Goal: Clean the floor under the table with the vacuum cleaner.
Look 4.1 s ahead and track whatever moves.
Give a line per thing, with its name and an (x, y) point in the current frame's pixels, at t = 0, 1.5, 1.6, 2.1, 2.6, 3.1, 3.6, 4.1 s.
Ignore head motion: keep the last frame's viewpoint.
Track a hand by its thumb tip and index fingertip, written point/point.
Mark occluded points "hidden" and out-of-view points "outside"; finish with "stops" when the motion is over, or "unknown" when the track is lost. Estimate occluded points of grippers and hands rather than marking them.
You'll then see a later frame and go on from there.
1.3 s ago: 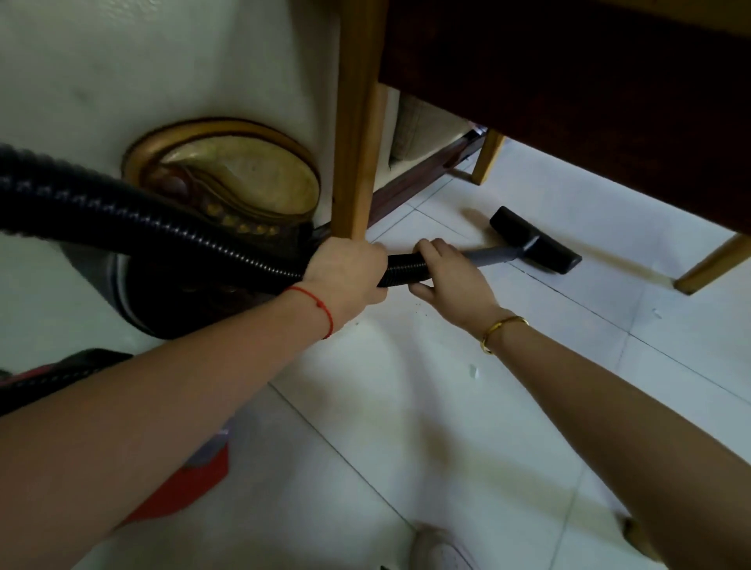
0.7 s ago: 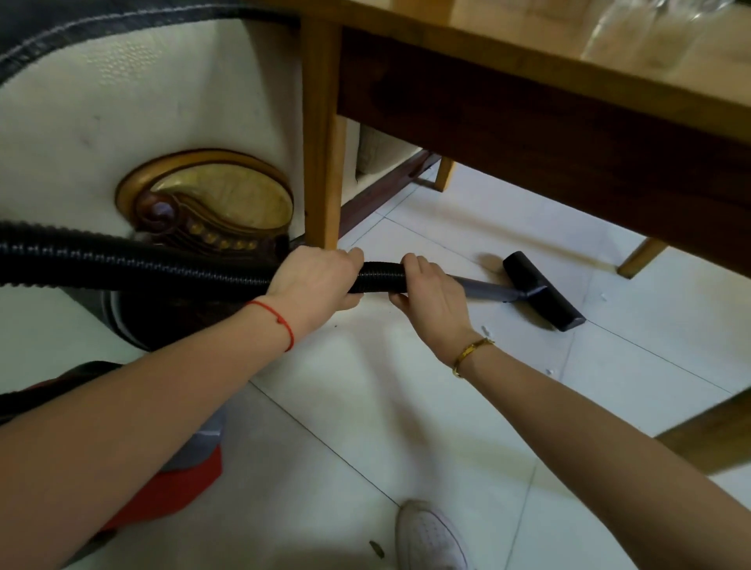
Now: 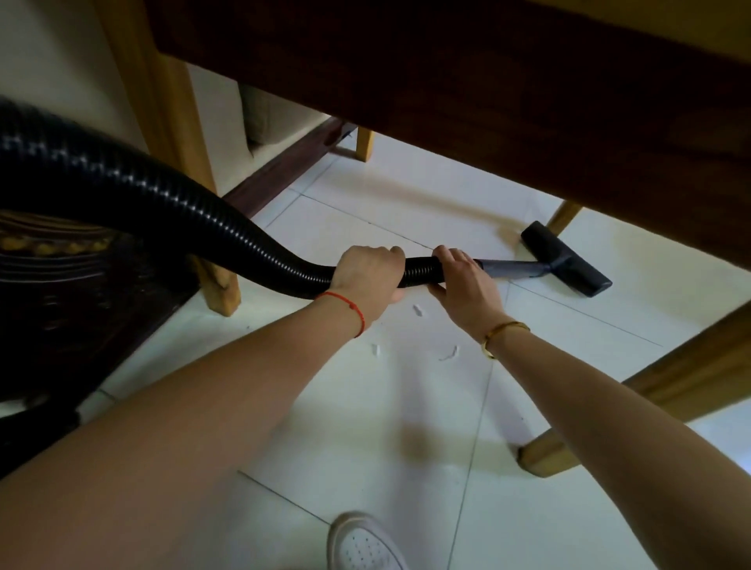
black vacuum hose with floor nozzle: (420, 271) (318, 267) (346, 257) (414, 245) (330, 260) (171, 305) (249, 267) (329, 228)
left hand: (391, 273)/(385, 254) (289, 272)/(278, 246) (316, 261)/(308, 239) (392, 253)/(383, 241) (304, 270)/(290, 250) (132, 326)/(104, 295) (220, 275)/(204, 255) (307, 236)/(294, 220)
right hand: (430, 279)/(436, 261) (330, 278)/(330, 252) (352, 267)/(355, 245) (413, 256)/(417, 240) (334, 271)/(337, 253) (181, 315)/(185, 289) (259, 279)/(259, 259) (336, 240)/(331, 223)

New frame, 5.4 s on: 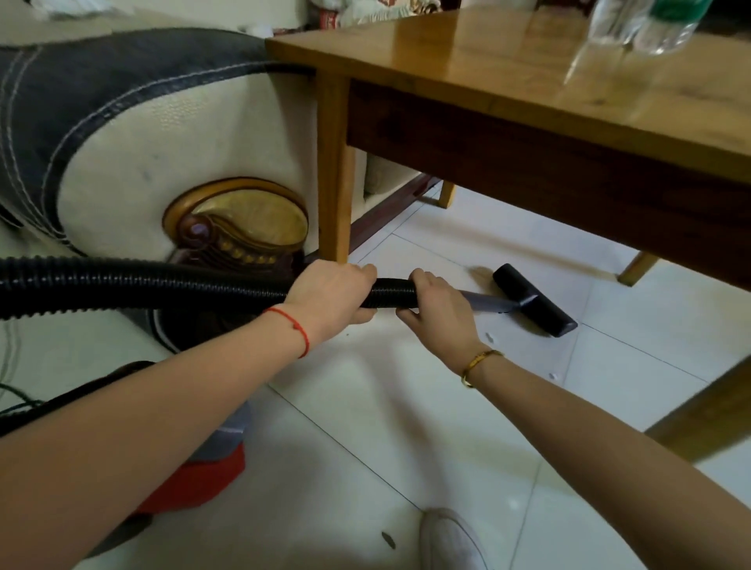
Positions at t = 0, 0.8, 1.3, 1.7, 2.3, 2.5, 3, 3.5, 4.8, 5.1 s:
black vacuum hose with floor nozzle: (393, 293) (516, 303) (454, 295) (376, 284) (351, 266) (383, 262) (429, 251) (404, 268) (506, 290) (502, 287)
left hand: (378, 297)/(370, 272) (499, 307)/(488, 289) (439, 294)/(430, 279) (363, 291)/(348, 269) (333, 271)/(322, 250) (365, 266)/(356, 249) (415, 255)/(405, 244) (389, 272)/(380, 254) (483, 286)/(480, 269) (479, 282)/(474, 271)
right hand: (401, 304)/(413, 290) (518, 310)/(522, 298) (459, 305)/(461, 291) (379, 297)/(383, 281) (351, 278)/(351, 260) (384, 274)/(385, 259) (426, 264)/(431, 250) (409, 280)/(415, 267) (504, 304)/(512, 286) (503, 299)/(506, 285)

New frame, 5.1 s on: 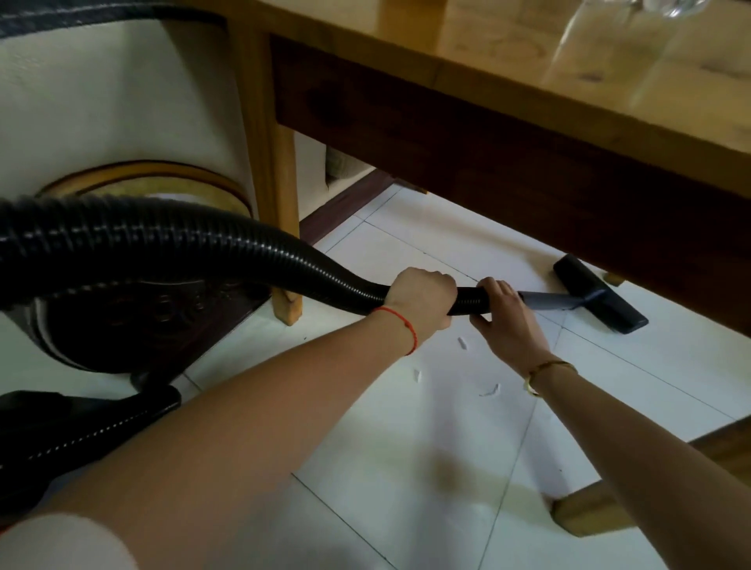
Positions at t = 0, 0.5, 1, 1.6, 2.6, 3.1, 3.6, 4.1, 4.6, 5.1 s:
black vacuum hose with floor nozzle: (471, 301) (347, 266) (176, 297) hidden (438, 296) (181, 361) hidden hidden outside hidden
left hand: (443, 296)/(438, 281) (326, 264)/(312, 243) (102, 295)/(92, 261) unknown
right hand: (473, 312)/(477, 297) (360, 288)/(358, 267) (195, 338)/(199, 300) unknown

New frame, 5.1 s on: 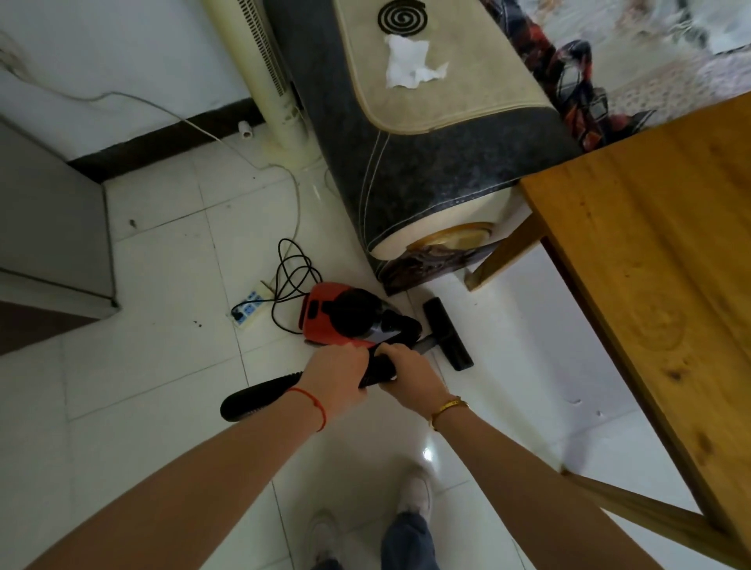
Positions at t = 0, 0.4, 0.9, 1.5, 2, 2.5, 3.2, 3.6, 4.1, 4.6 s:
black vacuum hose with floor nozzle: (380, 368) (427, 362) (412, 432) (390, 553) (517, 564) (538, 550) outside outside outside outside
red and black vacuum canister: (350, 316) (350, 316) (350, 316) (350, 316) (350, 316) (350, 316) (344, 354) (345, 385) (379, 413) (379, 413)
left hand: (365, 374)/(368, 351) (412, 359)/(413, 341) (396, 431)/(400, 418) (369, 562)/(380, 539) outside/(509, 545) (529, 559)/(525, 535) outside outside outside outside
right hand: (380, 380)/(375, 360) (420, 373)/(420, 357) (408, 444)/(407, 423) (384, 556)/(389, 530) (506, 569)/(506, 539) (522, 555)/(521, 529) outside outside outside/(513, 568) outside

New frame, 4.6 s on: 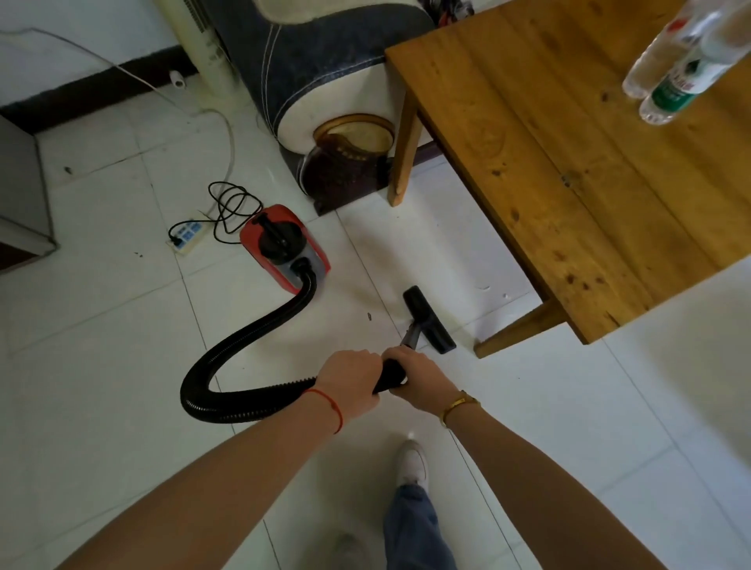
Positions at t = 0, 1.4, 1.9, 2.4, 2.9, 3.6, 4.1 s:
black vacuum hose with floor nozzle: (392, 373) (628, 504) outside (714, 432) (636, 499) (730, 397) outside
red and black vacuum canister: (283, 247) (380, 313) (467, 307) (462, 315) (336, 293) stops
left hand: (375, 376)/(372, 366) (633, 520)/(621, 501) outside/(750, 406) (731, 444)/(714, 430) (649, 521)/(629, 500) outside/(730, 396) outside
right hand: (389, 387)/(382, 366) (607, 507)/(602, 489) (729, 419)/(722, 404) (691, 436)/(683, 422) (622, 501)/(612, 489) (711, 403)/(698, 393) (739, 351)/(726, 340)

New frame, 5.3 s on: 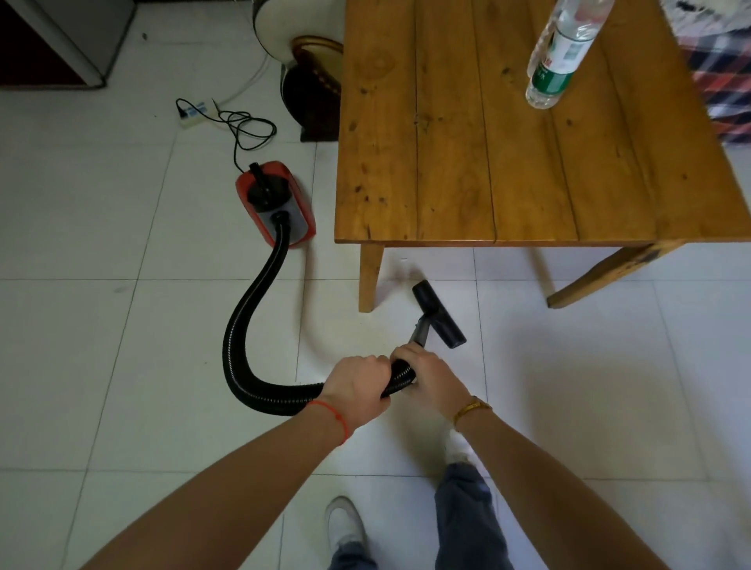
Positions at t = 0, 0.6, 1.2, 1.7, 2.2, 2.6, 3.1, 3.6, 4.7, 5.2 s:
black vacuum hose with floor nozzle: (400, 374) (497, 299) (463, 301) (422, 330) (458, 323) (488, 288) (476, 281) (413, 329) (424, 258) (454, 253)
left hand: (384, 382)/(380, 368) (487, 305)/(481, 296) (451, 307)/(450, 299) (414, 338)/(411, 331) (445, 330)/(445, 323) (474, 293)/(475, 287) (461, 288)/(462, 282) (405, 341)/(403, 334) (412, 270)/(412, 261) (438, 265)/(441, 256)
right hand: (403, 383)/(393, 368) (492, 307)/(488, 294) (462, 304)/(464, 287) (421, 329)/(429, 317) (457, 320)/(462, 314) (485, 287)/(485, 282) (472, 281)/(472, 276) (407, 329)/(405, 319) (420, 257)/(419, 254) (452, 250)/(450, 246)

